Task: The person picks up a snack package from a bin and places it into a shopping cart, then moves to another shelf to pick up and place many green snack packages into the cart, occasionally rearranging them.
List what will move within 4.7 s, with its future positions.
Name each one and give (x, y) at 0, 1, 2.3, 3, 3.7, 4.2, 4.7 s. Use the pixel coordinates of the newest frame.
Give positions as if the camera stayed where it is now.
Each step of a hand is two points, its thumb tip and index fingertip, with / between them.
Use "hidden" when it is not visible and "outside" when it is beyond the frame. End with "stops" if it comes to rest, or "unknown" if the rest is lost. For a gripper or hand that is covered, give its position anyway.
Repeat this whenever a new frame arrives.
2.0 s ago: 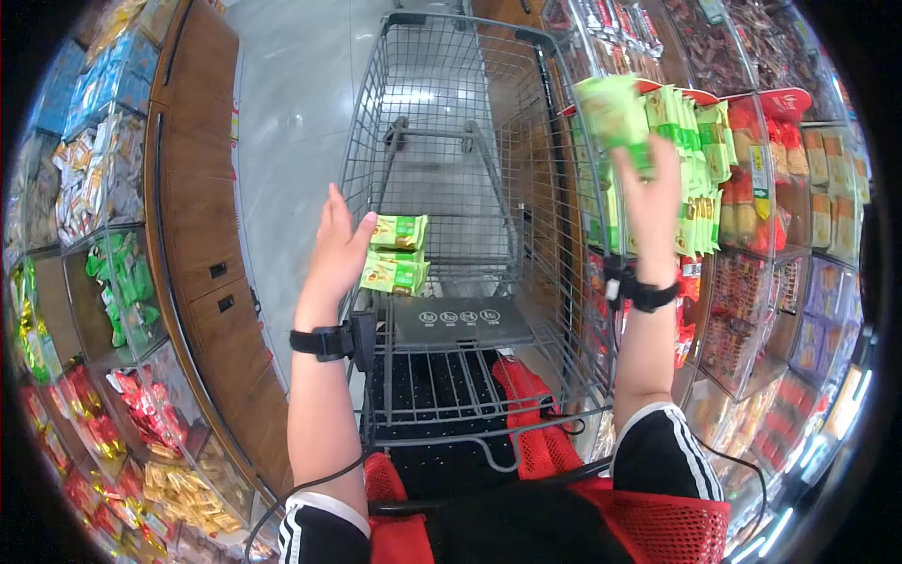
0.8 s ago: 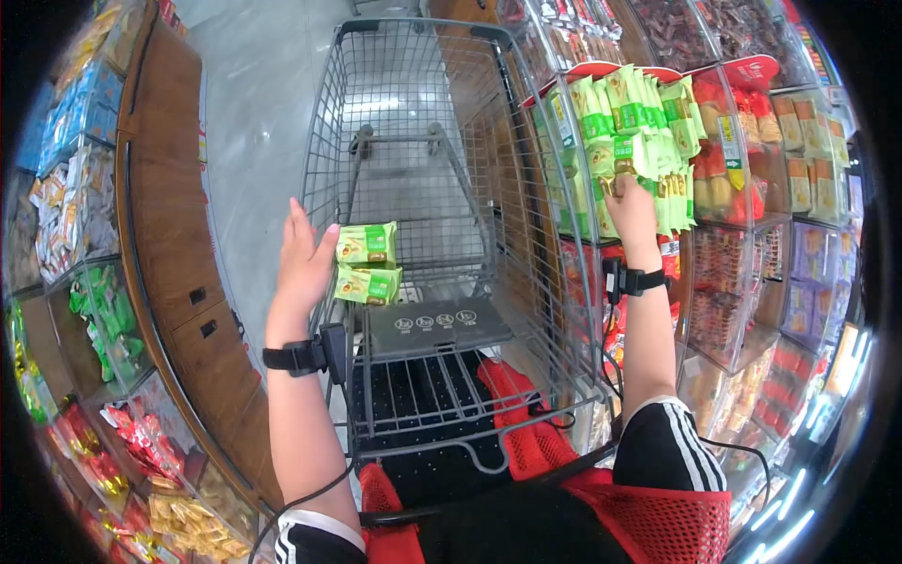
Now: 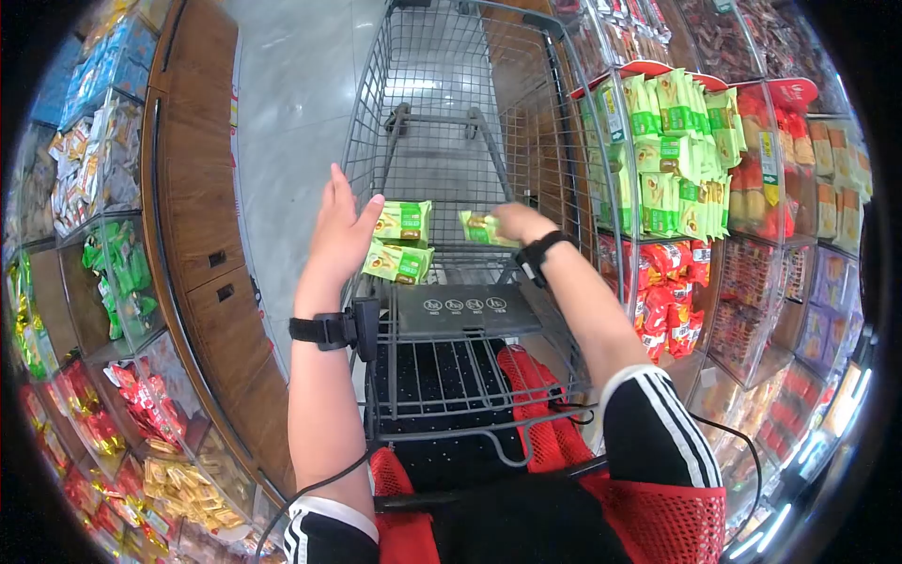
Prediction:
green snack package: (488, 228) (450, 244) (460, 241) stops
green snack package: hidden hidden (679, 154) (670, 155) (690, 157) (718, 165) (601, 174)
green snack package: hidden hidden hidden hidden hidden (708, 145) (580, 150)
left hand: (377, 198)/(331, 168) (381, 197)/(336, 163) (380, 199)/(338, 161) (374, 206)/(336, 163) (381, 198)/(341, 155) stops
right hand: (499, 235)/(496, 222) (471, 248)/(461, 235) (682, 159)/(693, 163) (691, 154)/(695, 165) (717, 166)/(718, 173) (752, 186)/(748, 191) (634, 187)/(631, 184)

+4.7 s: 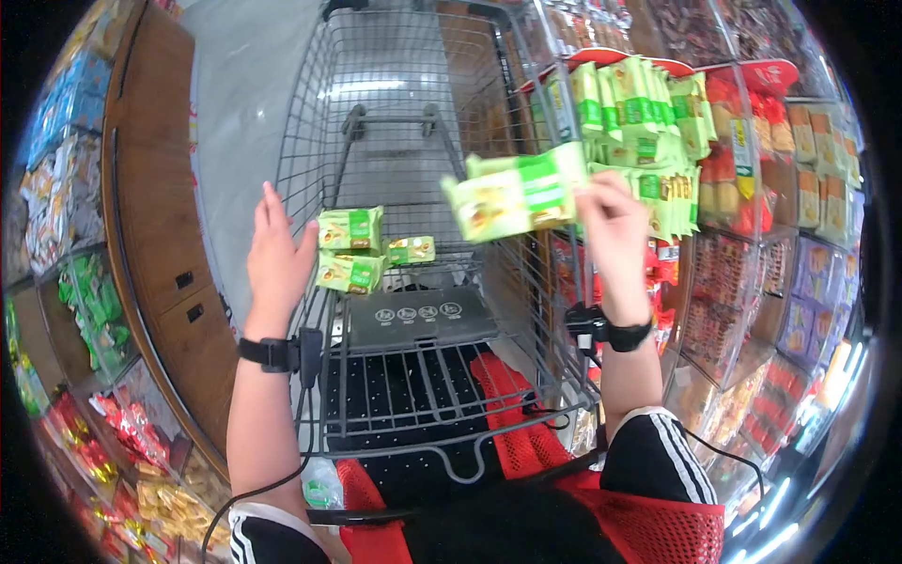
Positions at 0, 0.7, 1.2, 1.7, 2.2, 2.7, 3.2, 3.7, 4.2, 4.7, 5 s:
green snack package: (519, 196) (394, 247) (380, 233) (380, 203) (368, 200) (373, 179) (373, 179) (403, 185) (408, 193) stops
green snack package: (496, 168) (402, 246) (397, 239) (397, 239) (397, 239) (395, 240) (399, 215) (404, 221) stops
left hand: (309, 224)/(266, 185) (313, 219)/(266, 185) (311, 215)/(265, 177) (315, 216)/(267, 179) (318, 215)/(269, 178) (318, 214)/(268, 177) (318, 210)/(270, 172) stops
right hand: (578, 195)/(574, 192) (440, 248)/(446, 253) (436, 237)/(441, 244) (434, 211)/(435, 208) (419, 228)/(395, 211) (405, 252)/(397, 231) (412, 233)/(409, 214) (422, 216)/(400, 199) (639, 123)/(647, 98) (650, 216)/(680, 197) (659, 217)/(696, 201)

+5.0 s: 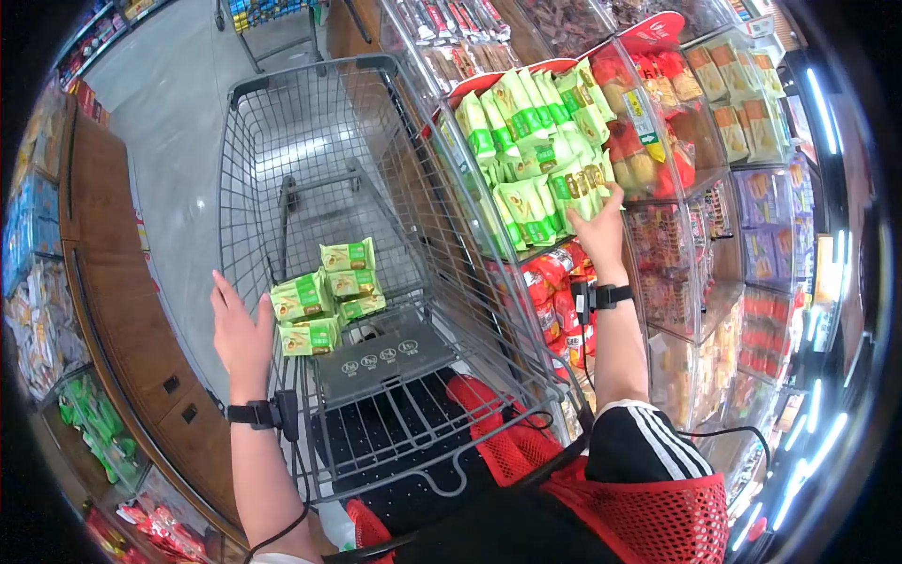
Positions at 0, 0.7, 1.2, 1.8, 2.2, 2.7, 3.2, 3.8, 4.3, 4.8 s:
bunch of green snack packages: (584, 190) (358, 298) (353, 307) (359, 298) stops
bunch of green snack packages: hidden (588, 190) (588, 190) (588, 190) (593, 185) (591, 181) (605, 177) (359, 297) (354, 313) (364, 314)
right hand: (573, 212)/(606, 184) (372, 305)/(358, 277) (366, 303)/(356, 282) (600, 204)/(604, 189) (588, 204)/(615, 179) (585, 195)/(610, 185) (602, 200)/(625, 180) (385, 311)/(366, 273) (369, 310)/(358, 284) (586, 122)/(601, 99)

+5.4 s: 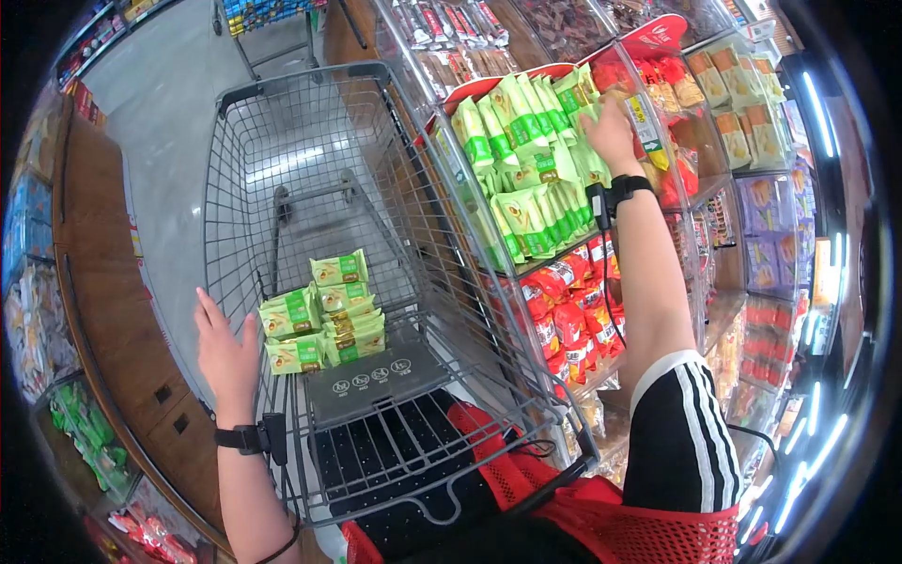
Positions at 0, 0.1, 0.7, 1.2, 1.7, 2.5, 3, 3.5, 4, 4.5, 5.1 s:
bunch of green snack packages: (579, 96) (579, 94) (403, 207) (291, 367) (294, 358) stops
bunch of green snack packages: (479, 134) (479, 134) (479, 134) (479, 134) (479, 134) (479, 134) (475, 126) (486, 140) (413, 245) (300, 385) (302, 378)
right hand: (583, 117)/(605, 101) (579, 112)/(605, 97) (437, 252)/(441, 187) (298, 375)/(287, 354) (294, 354)/(292, 324) (493, 149)/(511, 119) (468, 153)/(502, 133) (488, 174)/(517, 162) (435, 291)/(439, 236) (319, 390)/(297, 363) (383, 209)/(380, 189)

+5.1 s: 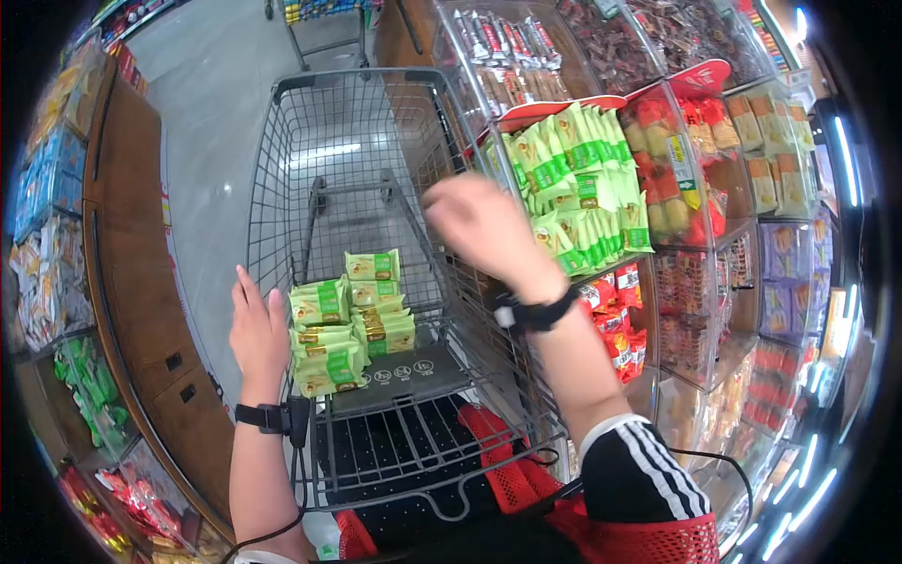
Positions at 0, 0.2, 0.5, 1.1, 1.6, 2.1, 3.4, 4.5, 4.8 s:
bunch of green snack packages: (579, 135) (579, 135) (588, 136) (591, 154) (322, 381) (320, 388) stops
bunch of green snack packages: hidden hidden hidden hidden (540, 158) (540, 158) (563, 148) (381, 340) (381, 343)
right hand: (441, 216)/(439, 197) (586, 160)/(605, 136) (575, 158)/(603, 135) (570, 200)/(599, 170) (342, 401)/(328, 364) (336, 388)/(327, 346) (558, 174)/(592, 152) (390, 353)/(378, 329) (385, 346)/(376, 314)

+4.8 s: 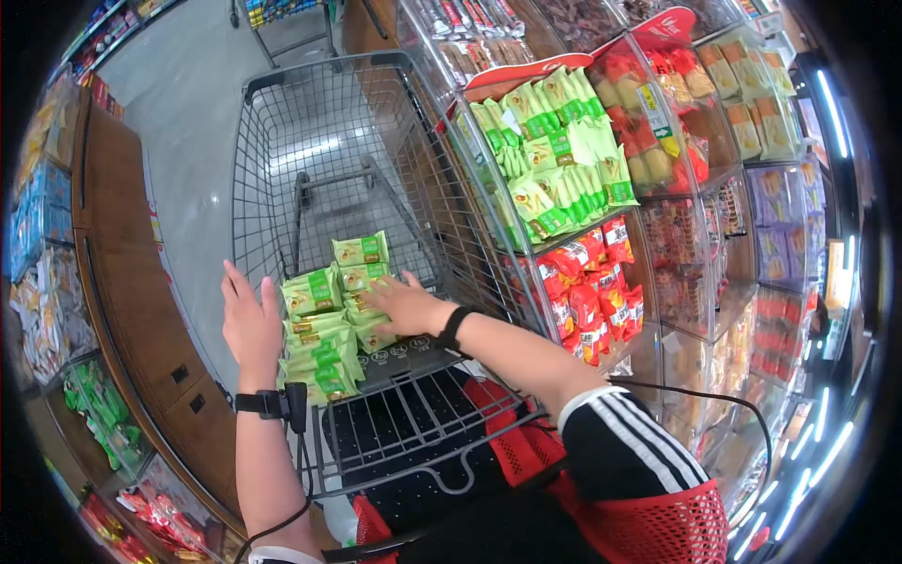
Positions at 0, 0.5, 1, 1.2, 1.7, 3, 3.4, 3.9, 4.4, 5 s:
bunch of green snack packages: (538, 207) (538, 207) (534, 205) (539, 198) (541, 196) (390, 338) stops
green snack package: (548, 149) (548, 149) (548, 149) (548, 149) (548, 149) (548, 149) (548, 149) (552, 149) (566, 152) (619, 129)
right hand: (378, 325)/(365, 294) (568, 152)/(587, 138) (536, 214)/(550, 192) (541, 209)/(557, 200) (542, 217)/(564, 190) (427, 285)/(416, 252) (572, 157)/(591, 133) (571, 147)/(585, 141) (605, 142)/(609, 141) (666, 140)/(667, 138)

